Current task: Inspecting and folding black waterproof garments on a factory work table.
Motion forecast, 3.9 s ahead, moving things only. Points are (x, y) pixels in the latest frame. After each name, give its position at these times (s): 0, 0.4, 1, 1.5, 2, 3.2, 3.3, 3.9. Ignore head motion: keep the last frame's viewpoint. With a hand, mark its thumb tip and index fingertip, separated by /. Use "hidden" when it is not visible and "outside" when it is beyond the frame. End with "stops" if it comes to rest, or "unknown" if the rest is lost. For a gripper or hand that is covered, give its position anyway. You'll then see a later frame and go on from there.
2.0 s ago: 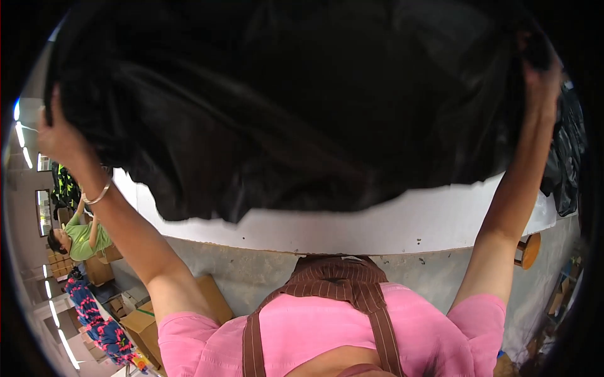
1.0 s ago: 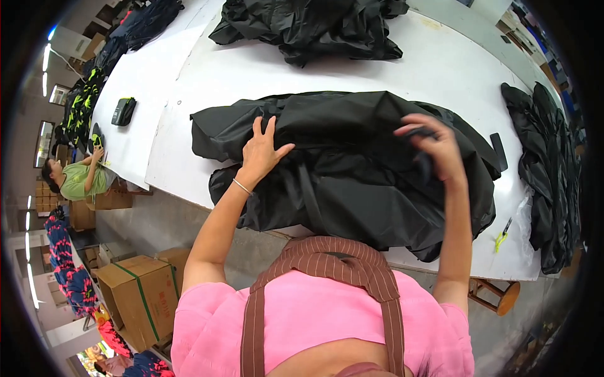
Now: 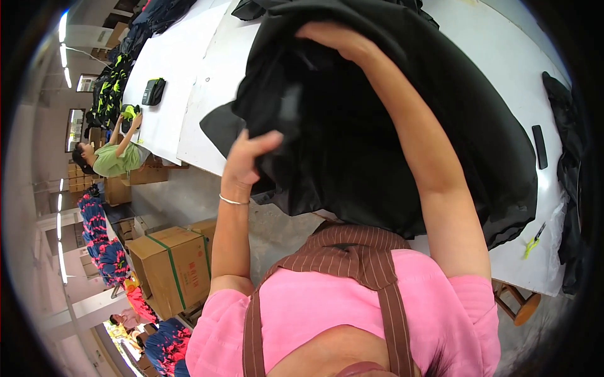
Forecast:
black waterproof garment: (373, 127) (362, 147) (363, 154) (363, 159) (352, 158) (339, 158) stops
small dark blue cloth: (348, 149) (346, 133) hidden hidden hidden (326, 151) (321, 152) (319, 186)
left hand: (271, 134)/(277, 120) (226, 122)/(242, 112) (217, 157)/(210, 137) (288, 153)/(300, 150) (273, 158)/(265, 157) (283, 163)/(285, 166) (281, 161)/(283, 167) (287, 179)/(286, 180)
right hand: (297, 44)/(293, 42) (329, 127)/(313, 122) (329, 179)/(325, 166) (338, 189)/(340, 182) (336, 198)/(337, 189) (301, 148)/(308, 144) (298, 151)/(305, 145) (299, 188)/(303, 180)

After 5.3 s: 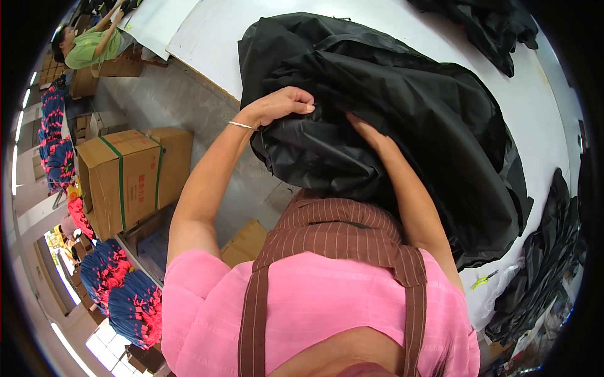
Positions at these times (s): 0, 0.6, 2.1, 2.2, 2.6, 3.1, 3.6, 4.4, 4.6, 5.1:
black waterproof garment: (387, 130) (410, 139) (393, 140) (399, 141) (390, 143) (384, 145) (380, 146) (379, 137) (383, 139) (408, 146)
small dark blue cloth: hidden hidden (426, 106) (435, 129) (433, 135) (432, 141) (443, 144) (458, 149) (462, 151) hidden
left hand: (310, 113)/(300, 116) (376, 111)/(380, 106) (357, 112)/(362, 109) (375, 108)/(375, 107) (367, 64)/(364, 63) (382, 76)/(381, 74) (387, 77)/(386, 74) (396, 81)/(397, 77) (411, 100)/(413, 95) (421, 164)/(430, 161)
right hand: (337, 112)/(338, 109) (427, 121)/(426, 110) (413, 106)/(410, 95) (416, 114)/(408, 97) (414, 141)/(398, 133) (418, 135)/(400, 125) (414, 102)/(405, 92) (422, 92)/(432, 79) (462, 128)/(462, 121) (486, 133)/(489, 125)

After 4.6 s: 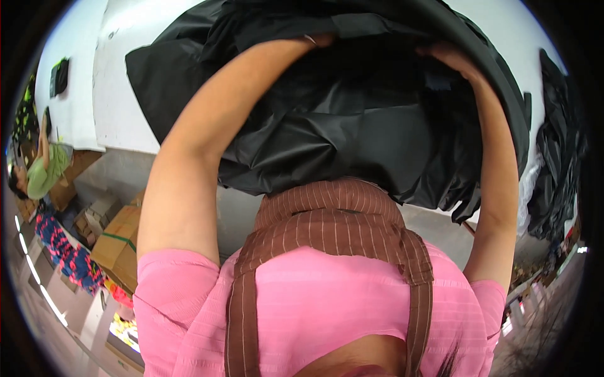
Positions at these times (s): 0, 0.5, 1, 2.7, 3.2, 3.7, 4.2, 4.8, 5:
black waterproof garment: (342, 99) (371, 95) (381, 96) (387, 111) (383, 103) (395, 110) (393, 115) (396, 115) (400, 117)
small dark blue cloth: (436, 77) hidden hidden (455, 144) (481, 127) (434, 167) (423, 192) (424, 211) (437, 209)
left hand: (353, 40)/(353, 33) (394, 112)/(404, 101) (385, 127)/(395, 115) (399, 63)/(390, 54) (364, 95)/(386, 78) (387, 99)/(403, 97) (419, 86)/(427, 83) (422, 91)/(417, 83) (426, 94)/(430, 87)
right hand: (425, 52)/(422, 41) (458, 44)/(457, 32) (447, 58)/(443, 37) (445, 135)/(431, 114) (476, 106)/(471, 111) (425, 147)/(420, 111) (422, 173)/(422, 162) (419, 194)/(418, 183) (432, 192)/(435, 175)

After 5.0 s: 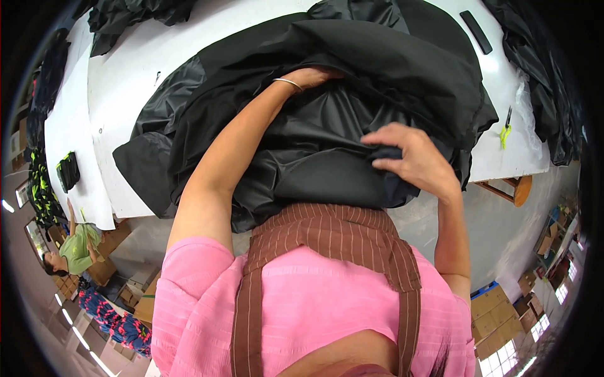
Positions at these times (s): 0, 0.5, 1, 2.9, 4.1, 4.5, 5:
black waterproof garment: (319, 111) (313, 112) (313, 112) (338, 113) (315, 100) (305, 94) (317, 91)
small dark blue cloth: (393, 177) (374, 122) (365, 117) (404, 173) (399, 172) (406, 129) (472, 57)
left hand: (343, 77)/(348, 68) (341, 76)/(346, 78) (341, 83)/(345, 90) (388, 74)/(391, 61) outside (303, 45)/(311, 31) (370, 111)/(371, 73)
right hand: (378, 163)/(370, 145) (358, 103)/(362, 99) (352, 98)/(363, 95) (399, 154)/(397, 149) (401, 151)/(401, 125) (402, 108)/(395, 93) (480, 43)/(470, 37)

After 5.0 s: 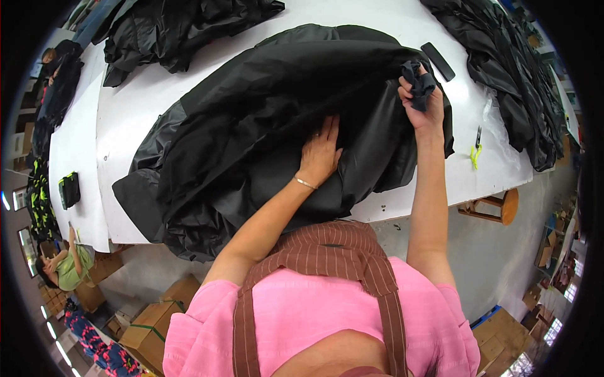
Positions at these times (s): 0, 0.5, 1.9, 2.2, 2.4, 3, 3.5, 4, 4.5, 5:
black waterproof garment: (288, 137) (291, 138) (302, 146) (295, 151) (298, 150) (301, 149) stops
small dark blue cloth: (418, 85) (377, 100) (397, 185) (393, 175) (389, 188) (387, 188) (392, 156) (364, 147) (378, 151) (364, 152)
left hand: (338, 152)/(335, 117) (340, 116)/(335, 104) (343, 106)/(345, 90) (348, 125)/(352, 112) (340, 121)/(339, 106) (346, 127)/(346, 110) (356, 121)/(355, 109) stops
right hand: (423, 70)/(414, 67) (368, 78)/(366, 88) (392, 162)/(385, 142) (387, 154)/(379, 135) (379, 160)/(367, 142) (376, 165)/(363, 155) (383, 141)/(377, 133) (362, 128)/(377, 125) (378, 130)/(381, 120) (365, 131)/(372, 120)

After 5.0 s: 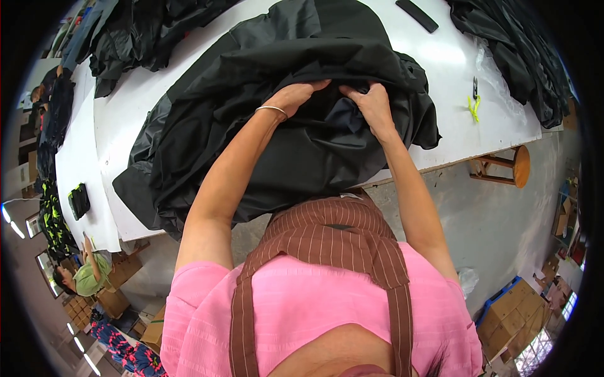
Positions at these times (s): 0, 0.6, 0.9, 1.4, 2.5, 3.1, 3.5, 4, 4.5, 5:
black waterproof garment: (281, 115) (290, 114) (295, 112) (309, 108) (306, 105) (304, 103) (302, 101) (310, 102) (306, 108) (309, 109)
small dark blue cloth: (345, 110) (392, 122) (387, 128) (377, 141) (390, 151) (410, 166) (405, 135) (437, 134) (426, 148) (428, 155)
left hand: (331, 79)/(331, 73) (336, 76)/(332, 66) (389, 72)/(376, 88) (373, 78)/(363, 64) (382, 93)/(371, 91) (385, 99)/(388, 110) (392, 109)/(391, 119) (397, 117)/(390, 126) (392, 114)/(389, 92) (375, 106)/(358, 110)
right hand: (342, 88)/(350, 78) (389, 108)/(388, 99) (384, 117)/(373, 102) (369, 135)/(366, 123) (394, 140)/(392, 121) (406, 154)/(404, 144) (398, 123)/(405, 111) (439, 115)/(443, 99) (424, 128)/(426, 121) (435, 136)/(438, 132)

